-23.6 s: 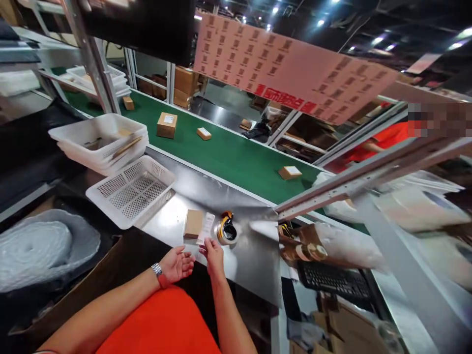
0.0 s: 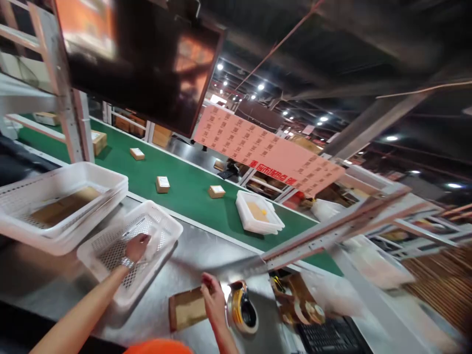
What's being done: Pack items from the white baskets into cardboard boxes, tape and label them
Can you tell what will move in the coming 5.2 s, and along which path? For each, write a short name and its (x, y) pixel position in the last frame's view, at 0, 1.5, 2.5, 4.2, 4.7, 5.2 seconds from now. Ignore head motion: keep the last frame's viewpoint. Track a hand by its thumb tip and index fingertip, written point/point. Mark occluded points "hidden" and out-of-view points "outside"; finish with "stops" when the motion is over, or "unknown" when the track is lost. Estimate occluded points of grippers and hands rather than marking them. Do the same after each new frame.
slim item in clear plastic bag: (153, 242) (185, 257) (204, 295) (200, 311) (196, 315) (189, 317)
left hand: (149, 237)/(149, 241) (171, 258)/(175, 260) (199, 315)/(188, 305) (188, 313)/(185, 316) (184, 315)/(182, 313) (172, 322)/(167, 299)
right hand: (201, 285)/(200, 277) (204, 255)/(198, 261) (214, 292)/(209, 284) (216, 305)/(216, 301) (199, 328)/(203, 324) (201, 310)/(201, 311)

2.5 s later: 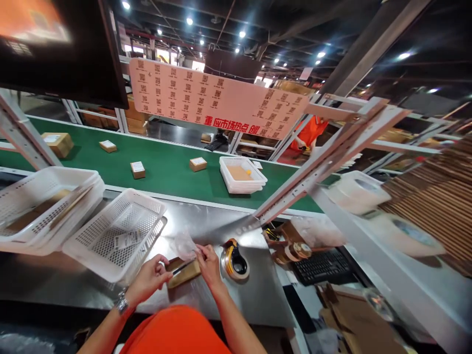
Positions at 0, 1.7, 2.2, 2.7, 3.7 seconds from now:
slim item in clear plastic bag: (183, 256) (193, 270) (191, 273) (184, 276) (189, 270)
left hand: (174, 272)/(168, 266) (183, 273)/(181, 276) (181, 276)/(180, 274) (169, 282)/(164, 266) (177, 280)/(166, 272)
right hand: (197, 251)/(193, 246) (206, 262)/(207, 259) (194, 282)/(199, 279) (195, 269)/(197, 270) (205, 275)/(200, 259)

